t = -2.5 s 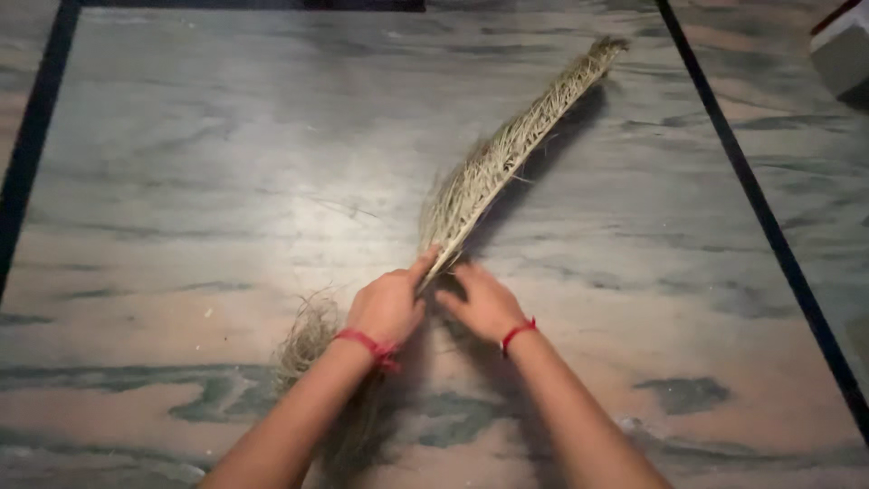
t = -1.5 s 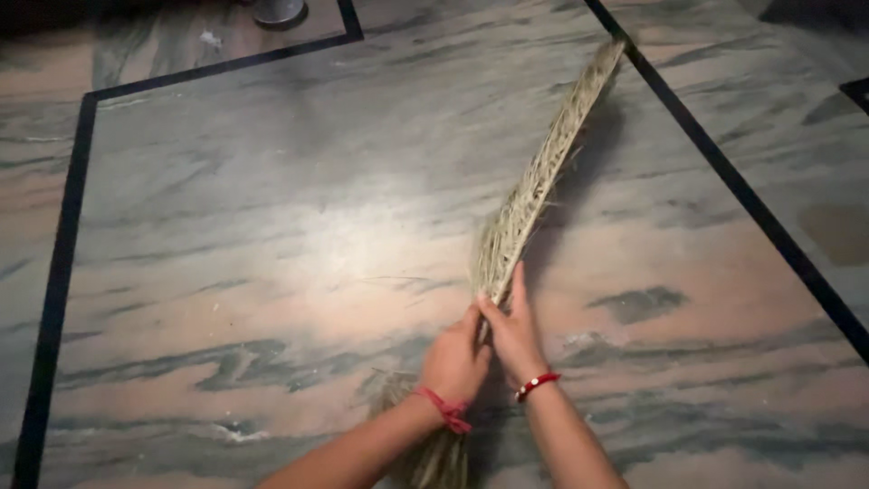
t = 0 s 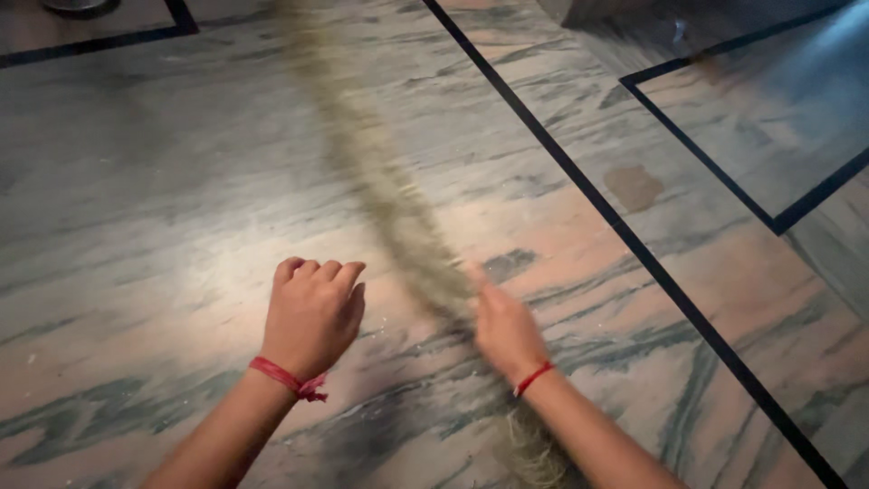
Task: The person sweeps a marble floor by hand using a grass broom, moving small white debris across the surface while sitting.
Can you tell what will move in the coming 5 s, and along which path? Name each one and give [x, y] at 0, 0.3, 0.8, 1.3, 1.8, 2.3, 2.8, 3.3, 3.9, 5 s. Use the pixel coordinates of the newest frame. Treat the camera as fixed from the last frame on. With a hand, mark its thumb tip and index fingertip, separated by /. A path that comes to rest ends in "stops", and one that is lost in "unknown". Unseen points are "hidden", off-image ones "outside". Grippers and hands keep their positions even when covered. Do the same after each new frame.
grass broom: [414, 238] [405, 411] [598, 247] [521, 423] [648, 256] [574, 355] [718, 277] [659, 290] [751, 303] [589, 280]
left hand: [359, 288]/[360, 271] [372, 294]/[374, 278] [387, 305]/[389, 281] [443, 301]/[466, 277] [465, 287]/[471, 282] [475, 292]/[484, 287] [463, 279]/[474, 274] [438, 284]/[451, 273] [422, 262]/[441, 244] [410, 288]/[428, 271]
right hand: [480, 306]/[473, 269] [492, 393]/[443, 378] [633, 283]/[637, 258] [643, 424]/[610, 393] [731, 315]/[738, 313] [695, 410]/[695, 405] [758, 351]/[768, 356] [624, 336]/[614, 347] [690, 330]/[679, 338] [535, 330]/[544, 331]

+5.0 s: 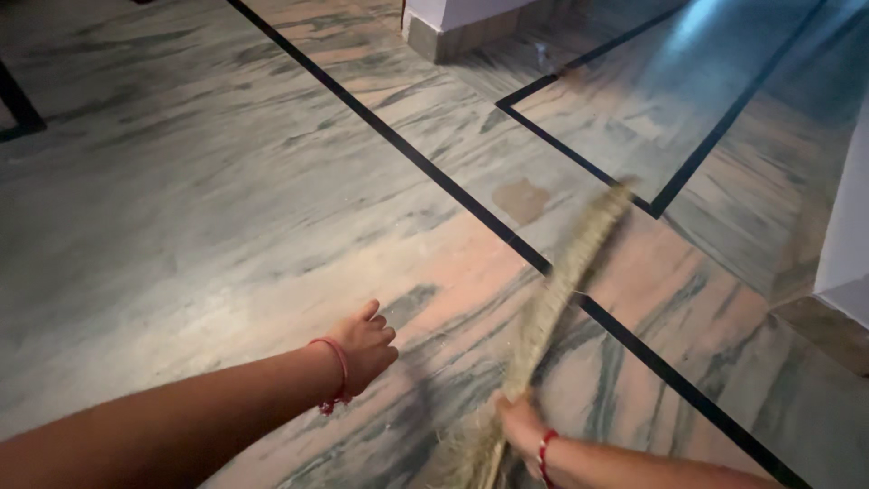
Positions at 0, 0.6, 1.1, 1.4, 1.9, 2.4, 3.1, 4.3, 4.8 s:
grass broom: [539, 326] [500, 260] [504, 283] [586, 243] [527, 321] [518, 248] [513, 221] [330, 175] [191, 182]
left hand: [354, 388]/[371, 363] [393, 355]/[405, 340] [391, 352]/[412, 333] [386, 349]/[404, 329] [379, 346]/[391, 333] [370, 346]/[381, 327] [360, 324]/[352, 288] [357, 280]/[327, 245] [366, 291]/[344, 268]
right hand: [498, 391]/[508, 388] [530, 329]/[532, 309] [588, 345]/[590, 330] [619, 281]/[625, 280] [635, 377]/[634, 368] [572, 316]/[576, 306] [563, 279]/[558, 253] [363, 219]/[361, 199] [236, 206]/[230, 204]

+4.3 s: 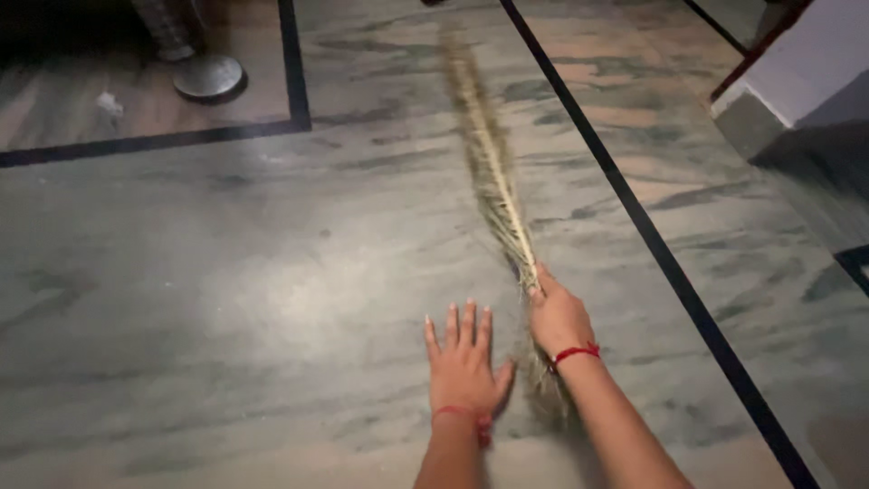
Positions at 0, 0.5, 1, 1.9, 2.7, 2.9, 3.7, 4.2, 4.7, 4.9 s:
grass broom: [508, 224] [357, 189] [532, 196] [631, 296] [572, 389] [750, 431] outside outside outside outside
left hand: [508, 365]/[483, 309] [511, 372]/[490, 329] [491, 367]/[460, 328] [482, 346]/[453, 301] [460, 348]/[454, 305] [485, 359]/[484, 315] [639, 371]/[657, 316] [652, 386]/[669, 338] [657, 364]/[655, 322] [697, 354]/[685, 311]
right hand: [535, 290]/[536, 261] [394, 224]/[387, 218] [532, 231]/[523, 224] [645, 366]/[628, 361] outside outside outside outside outside outside

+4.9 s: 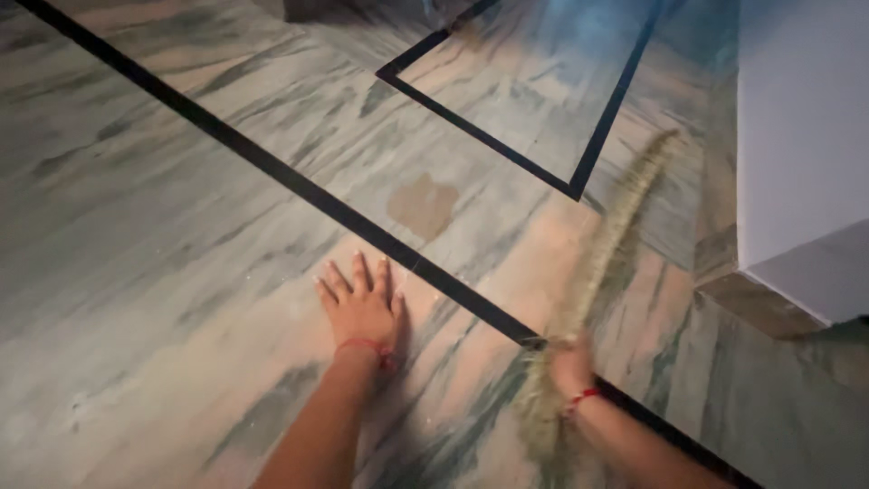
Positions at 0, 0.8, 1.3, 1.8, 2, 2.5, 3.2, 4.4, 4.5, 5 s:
grass broom: [587, 292] [622, 201] [599, 200] [513, 160] [539, 195] [526, 210] [432, 161] [475, 200] [442, 248] [572, 239]
left hand: [401, 295]/[380, 259] [412, 287]/[384, 256] [416, 288]/[390, 254] [413, 289]/[386, 255] [416, 289]/[387, 255] [415, 286]/[387, 252] [415, 283]/[389, 247] [401, 285]/[376, 251] [399, 286]/[372, 253] [396, 270]/[368, 236]
right hand: [562, 348]/[567, 334] [600, 270]/[615, 252] [594, 239]/[589, 238] [526, 218]/[527, 202] [578, 273]/[577, 243] [611, 272]/[602, 253] [505, 215]/[490, 195] [566, 294]/[559, 268] [567, 330]/[548, 298] [648, 316]/[636, 289]

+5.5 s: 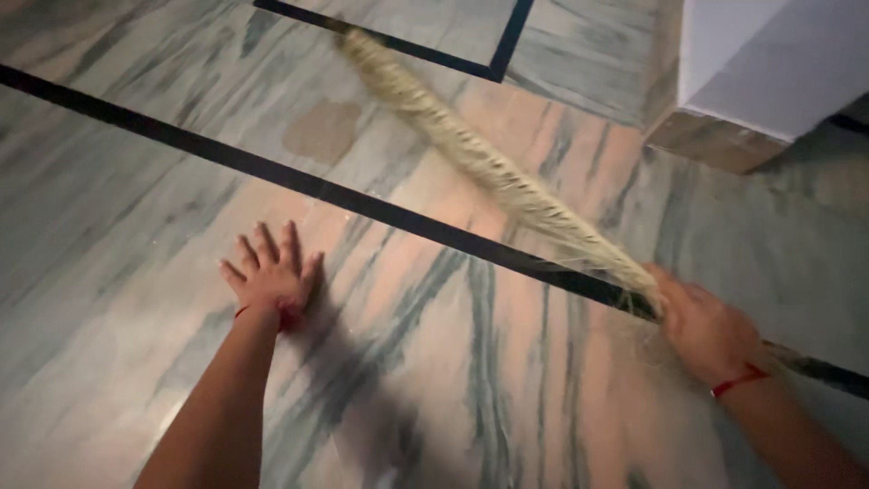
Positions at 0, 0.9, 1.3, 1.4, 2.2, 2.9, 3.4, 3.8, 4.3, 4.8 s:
grass broom: [543, 211] [526, 248] [502, 281] [470, 287] [584, 468] [360, 291] [435, 393] [318, 313] [355, 440] [404, 305]
left hand: [319, 256]/[286, 222] [376, 370]/[340, 329] [502, 383]/[473, 366] [505, 374]/[476, 370] [486, 467]/[510, 431] [325, 384]/[318, 375] [309, 428]/[329, 400] [252, 393]/[238, 390] [237, 447]/[221, 470] [379, 397]/[357, 369]
right hand: [664, 303]/[650, 265] [681, 393]/[670, 362] [534, 425]/[534, 397] [502, 423]/[503, 399] [565, 384]/[549, 356] [575, 382]/[560, 352] [573, 382]/[560, 354] [568, 374]/[551, 349] [559, 376]/[541, 356] [488, 406]/[492, 352]

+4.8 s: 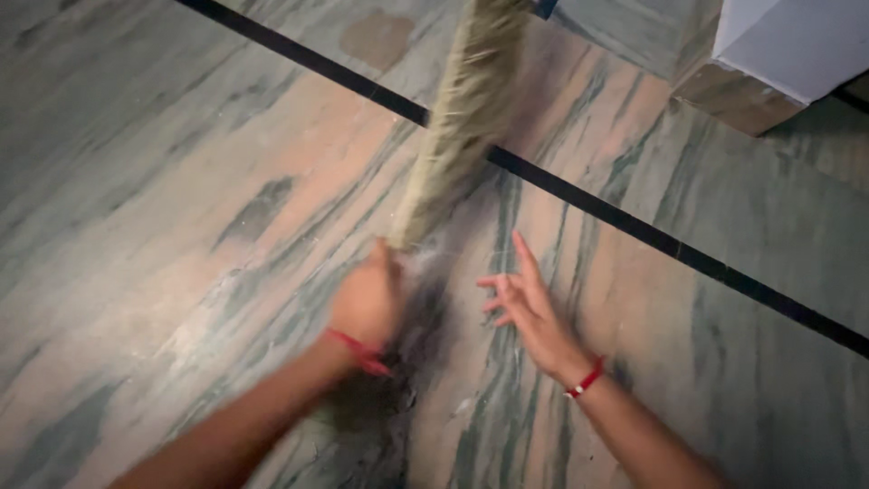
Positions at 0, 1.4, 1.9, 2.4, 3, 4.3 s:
grass broom: [432, 190] [338, 278] [307, 289] [273, 295] outside outside
left hand: [398, 270]/[380, 245] [329, 353]/[274, 317] [327, 459]/[255, 411] [281, 434]/[212, 382] outside unknown
right hand: [502, 284]/[510, 242] [482, 370]/[448, 313] [460, 377]/[433, 332] [404, 364]/[380, 332] outside outside

